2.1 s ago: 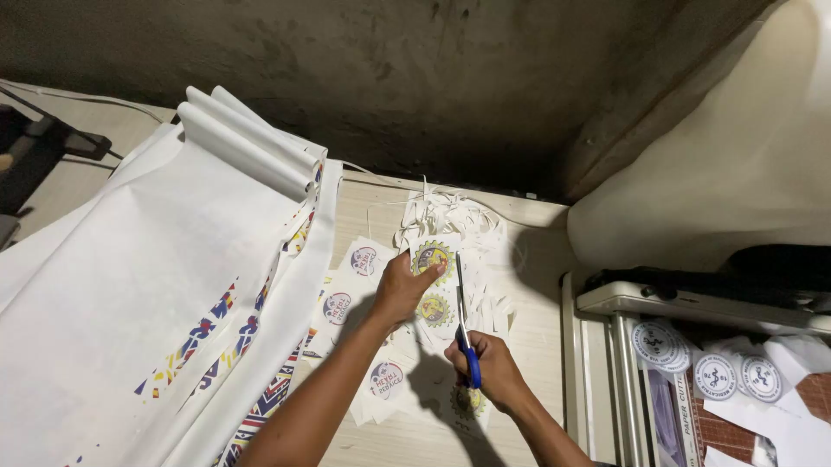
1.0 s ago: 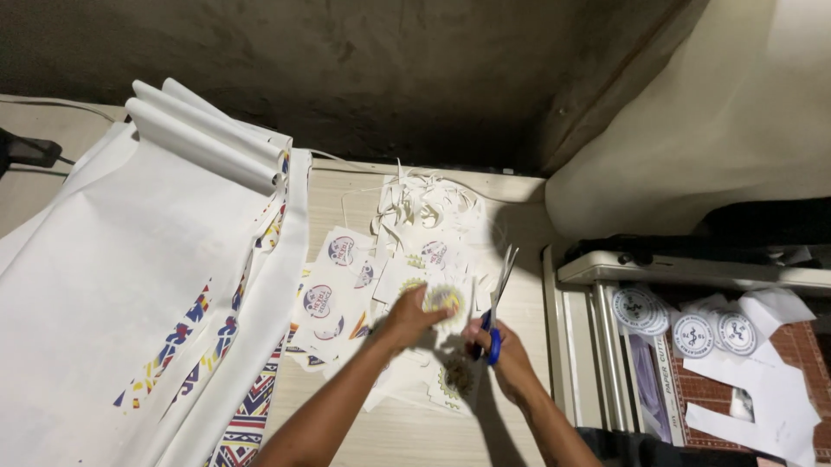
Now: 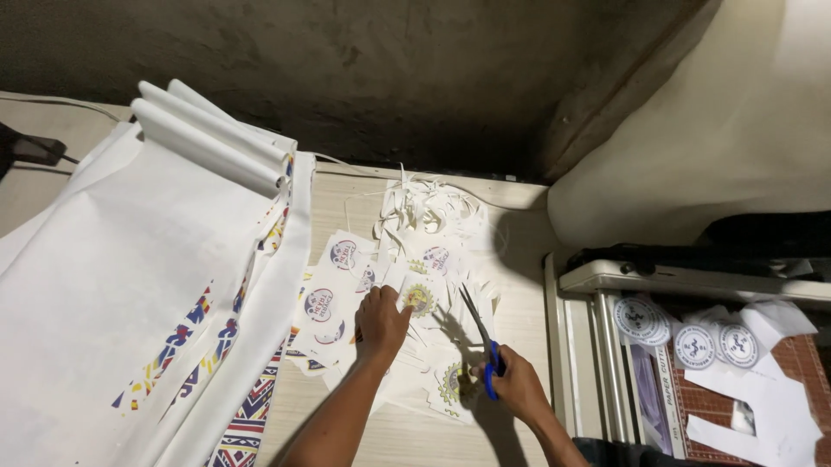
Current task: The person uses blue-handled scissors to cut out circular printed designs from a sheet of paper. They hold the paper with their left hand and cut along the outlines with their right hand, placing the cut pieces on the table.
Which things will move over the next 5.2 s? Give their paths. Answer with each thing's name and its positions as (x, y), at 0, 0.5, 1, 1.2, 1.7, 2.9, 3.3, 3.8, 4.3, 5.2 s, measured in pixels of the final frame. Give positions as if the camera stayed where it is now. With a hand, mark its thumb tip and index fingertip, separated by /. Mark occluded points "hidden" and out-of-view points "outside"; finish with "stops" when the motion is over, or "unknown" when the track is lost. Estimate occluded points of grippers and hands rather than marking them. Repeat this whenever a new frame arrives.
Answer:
blue-handled scissors: (487, 342) (474, 265) (461, 314) (450, 337) (457, 342) (500, 321) (468, 334) (451, 356) (460, 357) (491, 359)
paper piece with yellow sun logo: (418, 298) (423, 287) (404, 255) (410, 255) (425, 270) (453, 339) (415, 301) (417, 284) (428, 285) (457, 330)
left hand: (411, 309)/(395, 299) (414, 279)/(413, 269) (414, 267)/(405, 258) (422, 267)/(418, 257) (433, 280)/(432, 270) (447, 345)/(443, 333) (427, 314)/(420, 307) (431, 296)/(429, 284) (439, 296)/(437, 282) (463, 340)/(458, 324)
right hand: (475, 367)/(482, 365) (448, 291)/(461, 279) (439, 335)/(442, 335) (432, 367)/(438, 361) (439, 366)/(443, 370) (476, 344)/(479, 335) (449, 350)/(451, 354) (434, 381)/(438, 381) (444, 380)/(445, 383) (472, 367)/(468, 378)

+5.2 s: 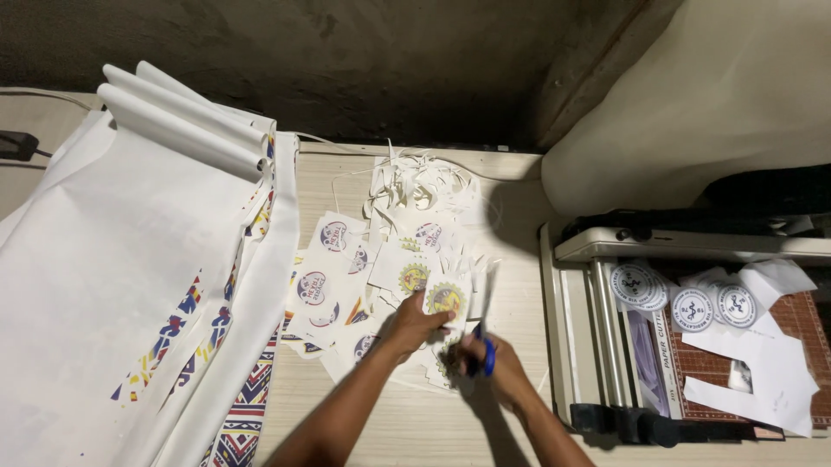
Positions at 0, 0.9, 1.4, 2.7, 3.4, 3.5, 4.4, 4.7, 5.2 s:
blue-handled scissors: (483, 330) (445, 330) (442, 330) (485, 332) (475, 329) (473, 329) (467, 258) (463, 264) (437, 331)
paper piece with yellow sun logo: (447, 302) (391, 261) (405, 263) (450, 358) stops
paper piece with yellow sun logo: (413, 278) (413, 278) (413, 278) (413, 278) (411, 276) (410, 276) (413, 291) (403, 278) (390, 255)
left hand: (454, 312)/(448, 297) (407, 270)/(403, 261) (419, 273)/(418, 262) (456, 374)/(452, 362) (416, 284)/(388, 271) (416, 283)/(390, 272) (415, 270)/(418, 257) (418, 286)/(412, 276) (407, 263)/(406, 251)
right hand: (464, 338)/(461, 349) (426, 354)/(432, 353) (425, 353)/(431, 353) (466, 353)/(471, 349) (459, 356)/(475, 358) (457, 356)/(473, 356) (439, 280)/(449, 274) (437, 278)/(445, 276) (418, 359)/(425, 356)

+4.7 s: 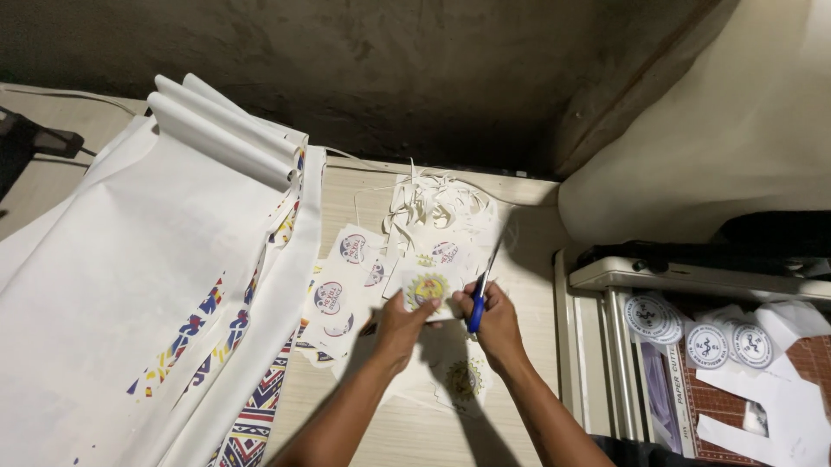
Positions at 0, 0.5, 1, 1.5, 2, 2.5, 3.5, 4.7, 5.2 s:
blue-handled scissors: (483, 283) (453, 348) (457, 344) (480, 346) (511, 320) (481, 307) (463, 351) (509, 300) (464, 315)
paper piece with yellow sun logo: (427, 292) (418, 269) (424, 271) (457, 293) (465, 331) (438, 300) (433, 276) (458, 319) (413, 271)
left hand: (438, 302)/(432, 291) (430, 278)/(428, 266) (435, 279)/(432, 267) (467, 305)/(463, 293) (471, 340)/(466, 315) (449, 316)/(444, 302) (445, 292)/(440, 277) (453, 334)/(454, 313) (421, 288)/(418, 277)
right hand: (457, 295)/(465, 294) (434, 374)/(439, 371) (439, 366)/(445, 370) (461, 361)/(465, 366) (489, 334)/(490, 333) (458, 325)/(462, 323) (445, 371)/(449, 376) (484, 319)/(488, 314) (443, 330)/(448, 331)

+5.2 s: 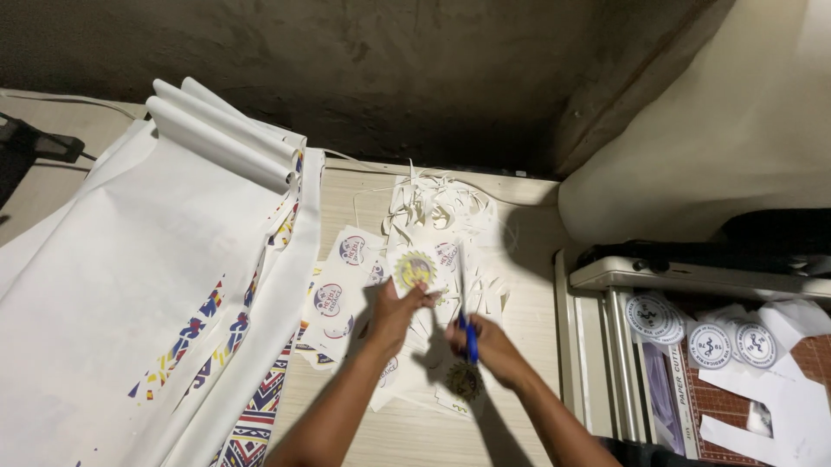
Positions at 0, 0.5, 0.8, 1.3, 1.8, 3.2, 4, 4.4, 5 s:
blue-handled scissors: (466, 314) (453, 328) (454, 329) (462, 338) (486, 353) (452, 330) (475, 335) (500, 357) (500, 354)
paper piece with yellow sun logo: (415, 270) (419, 264) (422, 264) (432, 269) (467, 305) (417, 262) (451, 284) (456, 317) (469, 346)
left hand: (424, 287)/(421, 276) (427, 277)/(426, 264) (430, 277)/(430, 265) (439, 283)/(438, 268) (472, 317)/(466, 302) (430, 273)/(429, 262) (461, 298)/(457, 288) (463, 328)/(444, 310) (412, 294)/(385, 276)
right hand: (446, 329)/(451, 330) (435, 349)/(443, 354) (438, 351)/(445, 355) (447, 356)/(450, 361) (473, 368)/(469, 373) (433, 352)/(439, 357) (455, 351)/(461, 357) (480, 363)/(484, 376) (480, 366)/(484, 375)

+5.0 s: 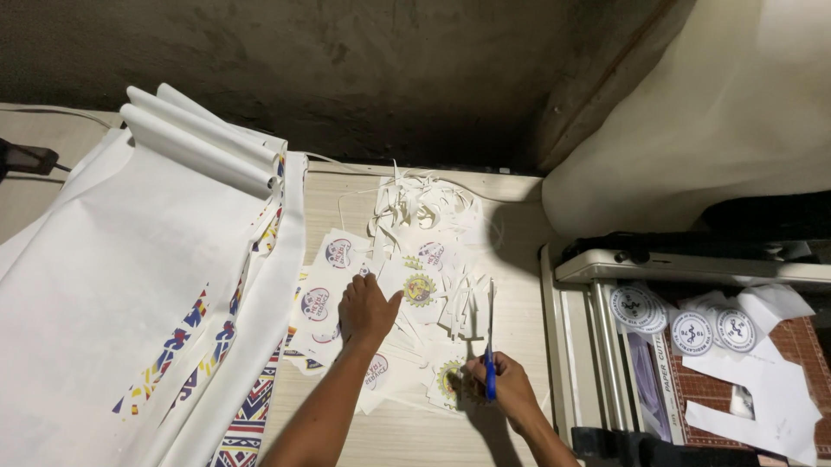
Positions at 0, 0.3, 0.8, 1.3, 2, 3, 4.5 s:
blue-handled scissors: (490, 350) (478, 346) (482, 286) (492, 275) (436, 346) (472, 323) (441, 334)
paper piece with yellow sun logo: (458, 343) (465, 358) (478, 384) (478, 384) (478, 384) (478, 384) hidden
paper piece with yellow sun logo: (418, 289) (416, 285) (417, 291) (425, 298) (399, 257) (449, 274) (403, 270)
left hand: (400, 294)/(372, 277) (400, 295)/(370, 277) (405, 271)/(411, 269) (438, 331)/(435, 301) (408, 270)/(406, 270) (459, 290)/(450, 279) (411, 273)/(409, 262)
right hand: (470, 363)/(475, 371) (458, 360)/(465, 368) (455, 314)/(471, 297) (461, 287)/(468, 285) (415, 372)/(424, 368) (448, 339)/(457, 349) (427, 361)/(431, 363)

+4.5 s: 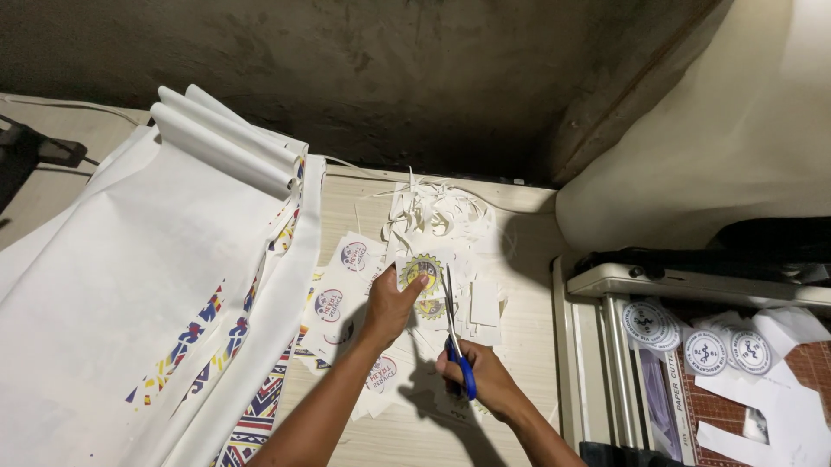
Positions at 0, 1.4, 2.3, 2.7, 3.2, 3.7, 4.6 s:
blue-handled scissors: (453, 340) (511, 346) (481, 339) (463, 304) (465, 300) (482, 282) (482, 295)
paper piece with yellow sun logo: (421, 274) (466, 334) (467, 391) stops
paper piece with yellow sun logo: (428, 306) (428, 306) (428, 306) (425, 301) (422, 304) (413, 280) (418, 304)
left hand: (427, 277)/(426, 267) (467, 333)/(449, 311) (429, 315)/(409, 281) (429, 316)/(412, 289) (431, 315)/(412, 291) (410, 273)/(406, 250) (418, 315)/(413, 296)
right hand: (438, 366)/(442, 368) (489, 357)/(490, 362) (465, 365)/(478, 359) (449, 331)/(462, 330) (450, 325)/(468, 329) (462, 304)/(475, 300) (448, 316)/(457, 309)

